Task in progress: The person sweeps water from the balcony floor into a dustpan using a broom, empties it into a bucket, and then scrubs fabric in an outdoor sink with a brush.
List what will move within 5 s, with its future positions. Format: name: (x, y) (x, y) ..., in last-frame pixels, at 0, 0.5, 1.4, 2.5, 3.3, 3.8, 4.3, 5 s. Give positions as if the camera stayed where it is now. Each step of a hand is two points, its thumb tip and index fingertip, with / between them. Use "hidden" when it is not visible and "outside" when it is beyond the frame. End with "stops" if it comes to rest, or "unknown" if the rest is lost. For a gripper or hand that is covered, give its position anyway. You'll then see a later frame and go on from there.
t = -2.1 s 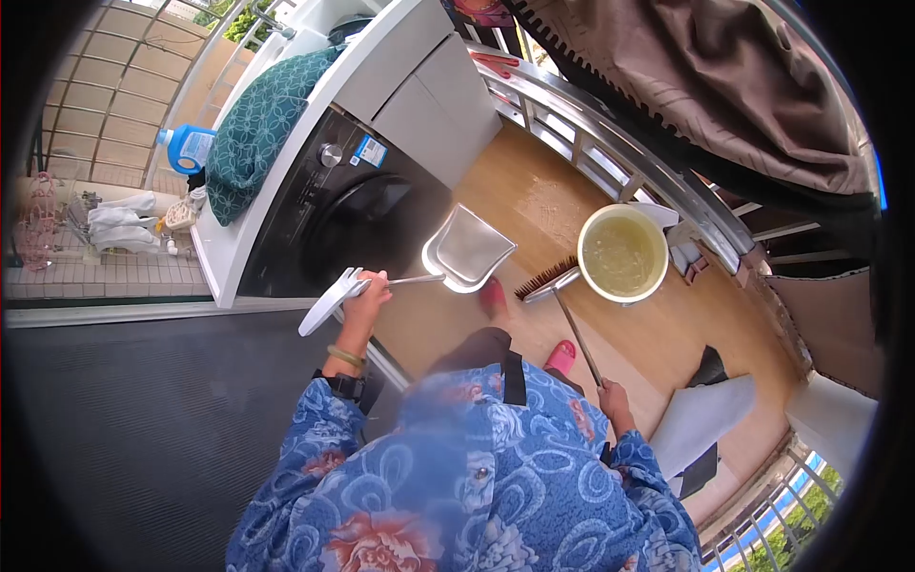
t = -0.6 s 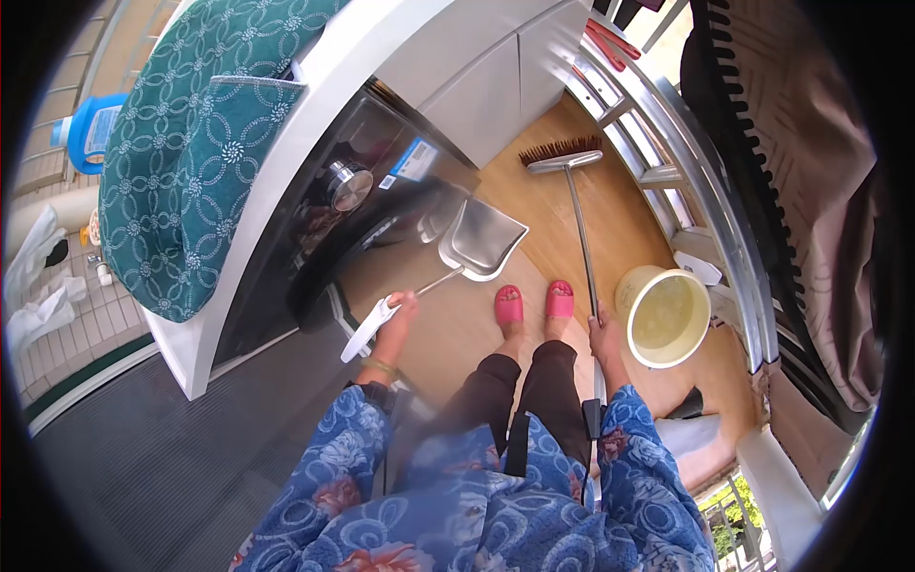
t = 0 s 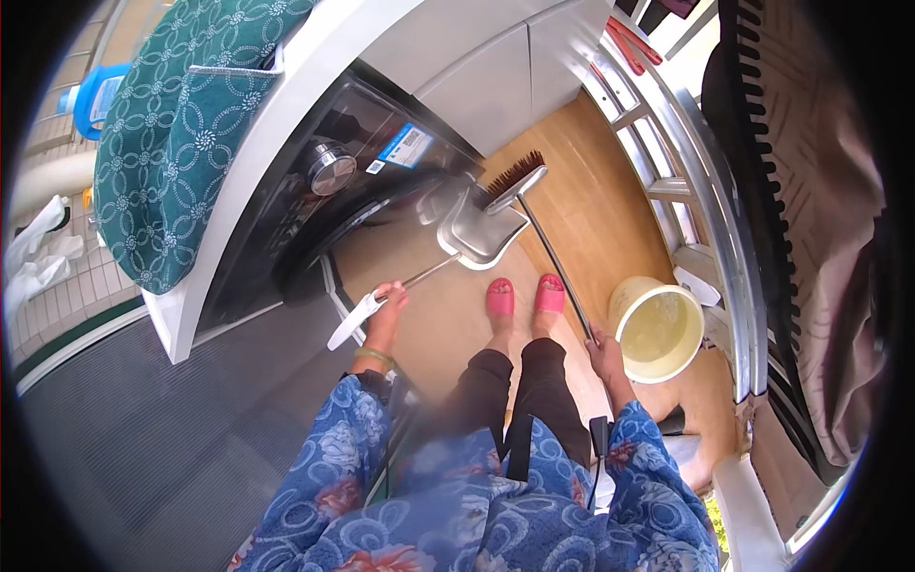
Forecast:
long-handled metal dustpan: (479, 230) (479, 230) (472, 237) (493, 228) (500, 220) stops
broom with brown bristles: (516, 190) (522, 160) (505, 191) (567, 176) (566, 158) (549, 187) (527, 167) (541, 155)
left hand: (397, 285)/(396, 286) (397, 284)/(398, 289) (398, 283)/(396, 290) (410, 283)/(410, 287) (415, 260)/(415, 265) stops
right hand: (587, 339)/(592, 322) (567, 300)/(573, 284) (574, 330)/(578, 312) (606, 332)/(611, 315) (602, 312)/(608, 294) (612, 357)/(616, 338) (580, 306)/(582, 292) (583, 294)/(587, 280)

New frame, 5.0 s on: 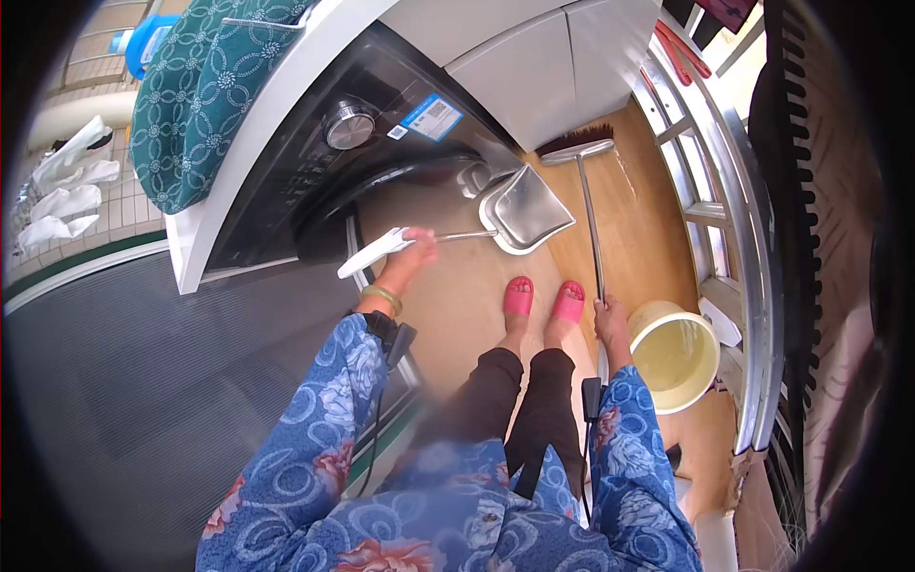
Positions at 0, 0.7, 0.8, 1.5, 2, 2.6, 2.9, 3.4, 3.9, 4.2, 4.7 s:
long-handled metal dustpan: (523, 213) (530, 212) (529, 213) (513, 216) (498, 248) (529, 391) (568, 562) outside outside (599, 542) (513, 431)
broom with brown bristles: (578, 152) (598, 151) (573, 168) (578, 170) (567, 316) (555, 432) (562, 453) (569, 467) (572, 465) (572, 462) (583, 421)
left hand: (429, 233)/(428, 238) (429, 233)/(428, 238) (430, 232)/(428, 237) (433, 237)/(430, 244) (442, 254)/(440, 259) (430, 413)/(419, 416) (465, 556)/(448, 545) outside outside (501, 553)/(494, 546) (434, 416)/(426, 419)
right hand: (599, 301)/(606, 287) (602, 298)/(608, 287) (595, 314)/(602, 301) (582, 312)/(586, 305) (559, 484)/(572, 468) (530, 527)/(542, 518) (528, 525)/(537, 518) (524, 513)/(530, 511) (526, 511)/(532, 506) (529, 516)/(536, 509) (549, 512)/(560, 503)

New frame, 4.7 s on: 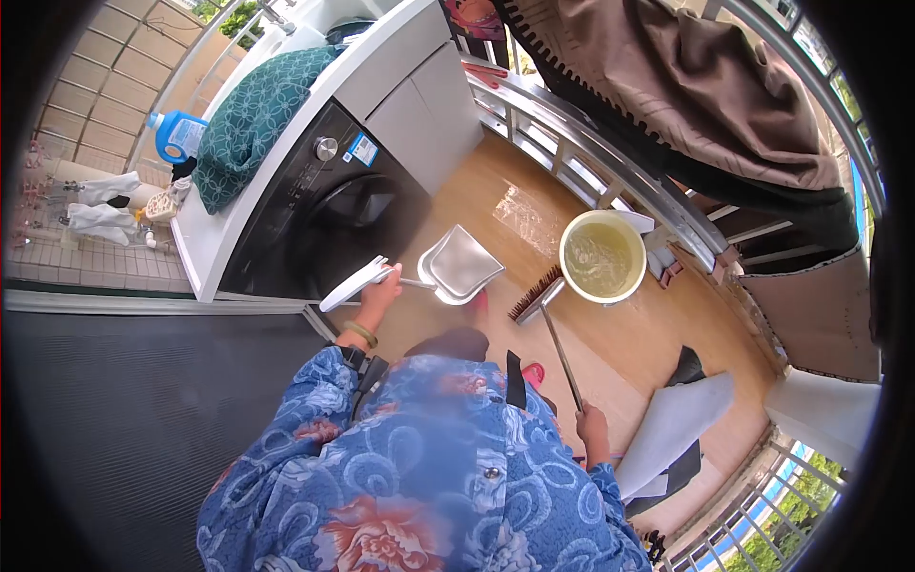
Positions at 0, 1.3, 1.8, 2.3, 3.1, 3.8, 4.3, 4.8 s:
long-handled metal dustpan: (459, 265) (398, 186) (393, 190) (402, 185) (404, 185) (406, 188) (408, 192) (443, 173)
broom with brown bristles: (540, 300) (451, 147) (456, 161) (454, 148) (452, 152) (460, 147) (470, 222) (514, 311)
left hand: (399, 267)/(396, 277) (383, 215)/(384, 227) (385, 220)/(388, 230) (388, 216)/(388, 226) (388, 212)/(386, 222) (385, 218)/(384, 229) (391, 214)/(391, 223) (403, 217)/(399, 230)
right hand: (578, 414)/(583, 402) (514, 185)/(516, 188) (530, 194)/(534, 192) (509, 191)/(514, 191) (504, 204)/(509, 204) (511, 201)/(514, 201) (562, 289)/(563, 290) (568, 411)/(574, 399)

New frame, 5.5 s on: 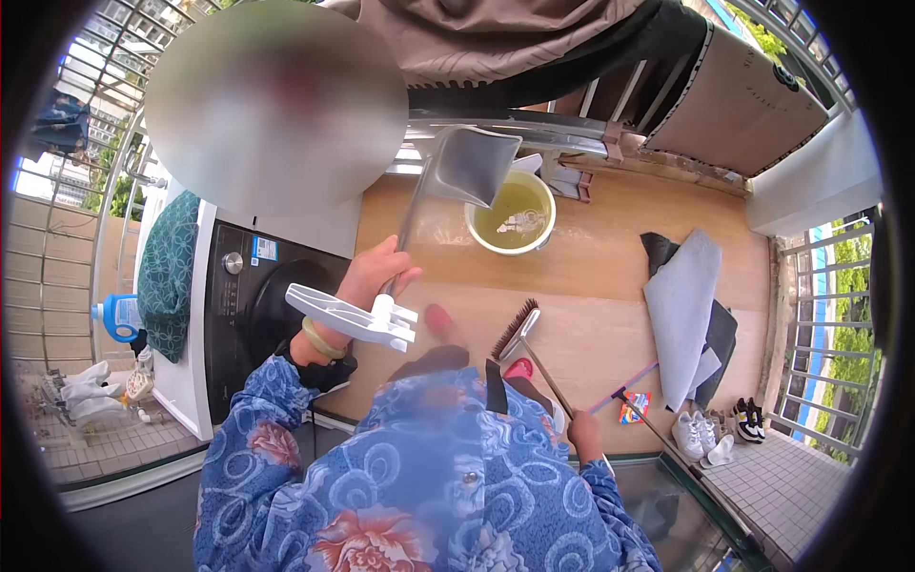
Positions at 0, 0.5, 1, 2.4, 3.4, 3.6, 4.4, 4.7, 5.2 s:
long-handled metal dustpan: (469, 167) (519, 182) (545, 247) (601, 387) (591, 388) (600, 389) (593, 384) (601, 383) (603, 385)
broom with brown bristles: (519, 333) (528, 334) (535, 340) (626, 400) (614, 403) (623, 397) (608, 391) (608, 375) (601, 373)
left hand: (414, 274)/(401, 274) (485, 291)/(472, 289) (471, 266)/(461, 269) (634, 436)/(632, 434) (637, 458)/(650, 451) (639, 451)/(651, 444) (637, 451)/(649, 450) (640, 443)/(645, 438) (637, 431)/(633, 428)
right hand: (574, 422)/(573, 417) (574, 431)/(574, 424) (555, 454)/(558, 440) (663, 472)/(656, 466) (668, 473)/(658, 465) (667, 467)/(660, 458) (670, 456)/(663, 446) (673, 449)/(663, 445) (666, 436)/(655, 432)

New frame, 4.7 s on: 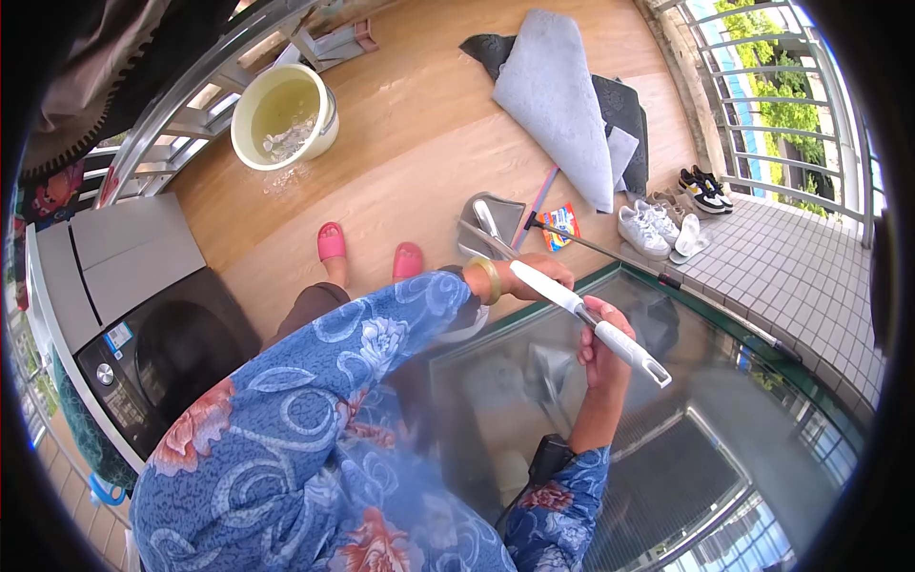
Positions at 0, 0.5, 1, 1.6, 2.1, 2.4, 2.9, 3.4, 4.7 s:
broom with brown bristles: (486, 220) (476, 222) (480, 225) (473, 237) (473, 237) (473, 237) hidden hidden hidden
left hand: (559, 302)/(564, 292) (543, 289)/(536, 287) (530, 291)/(540, 271) (367, 295)/(367, 288) (240, 374)/(236, 366) (233, 390)/(235, 387) (147, 369)/(156, 372) (92, 363)/(96, 364) (53, 380)/(52, 381)
right hand: (609, 304)/(589, 303) (584, 289)/(564, 289) (588, 311)/(562, 300) (504, 385)/(504, 378) (503, 382)/(497, 372) (419, 310)/(412, 300) (246, 234)/(251, 225) (182, 120)/(190, 121) (49, 301)/(48, 307)

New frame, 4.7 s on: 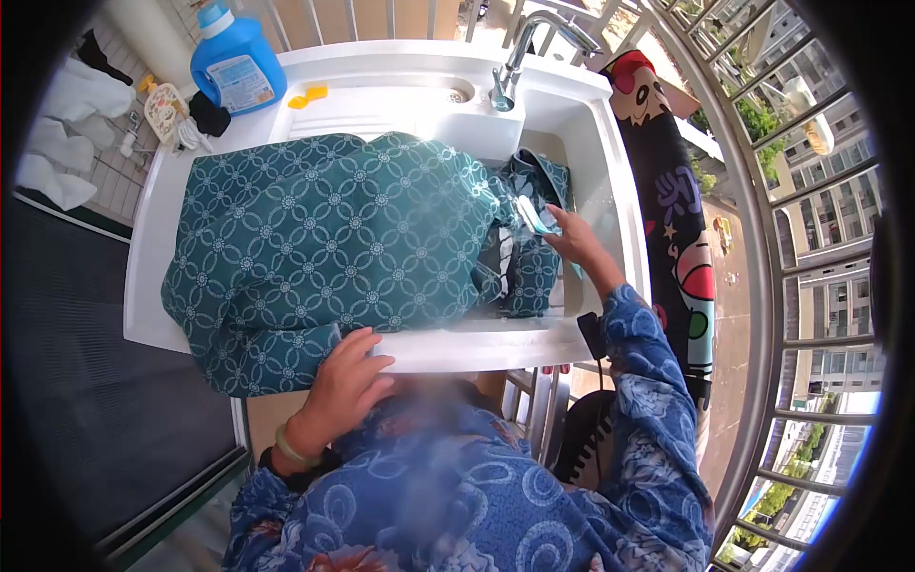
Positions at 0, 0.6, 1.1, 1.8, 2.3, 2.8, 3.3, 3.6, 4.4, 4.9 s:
teal patterned fabric: (350, 250) (350, 250) (365, 241) (347, 256) (328, 272) (339, 265) (358, 254) (369, 217) (378, 239) (328, 218)
light blue and white scrub brush: (533, 217) (525, 199) (552, 219) (517, 206) (484, 195) (514, 192) (521, 204) (522, 203) (541, 206) (548, 161)
left hand: (387, 383)/(388, 360) (428, 329)/(426, 301) (433, 197)/(421, 147) (458, 347)/(454, 336) (453, 344)/(479, 319) (461, 348)/(474, 326) (471, 351)/(464, 330) (493, 278)/(469, 227) (396, 188)/(389, 135) (243, 102)/(252, 85)
right hand: (547, 237)/(548, 206) (520, 206)/(521, 190) (506, 185)/(503, 177) (516, 204)/(514, 203) (488, 199)/(482, 190) (480, 190)/(482, 187) (474, 210)/(470, 189) (503, 211)/(508, 163) (526, 217)/(542, 195) (530, 174)/(536, 169)

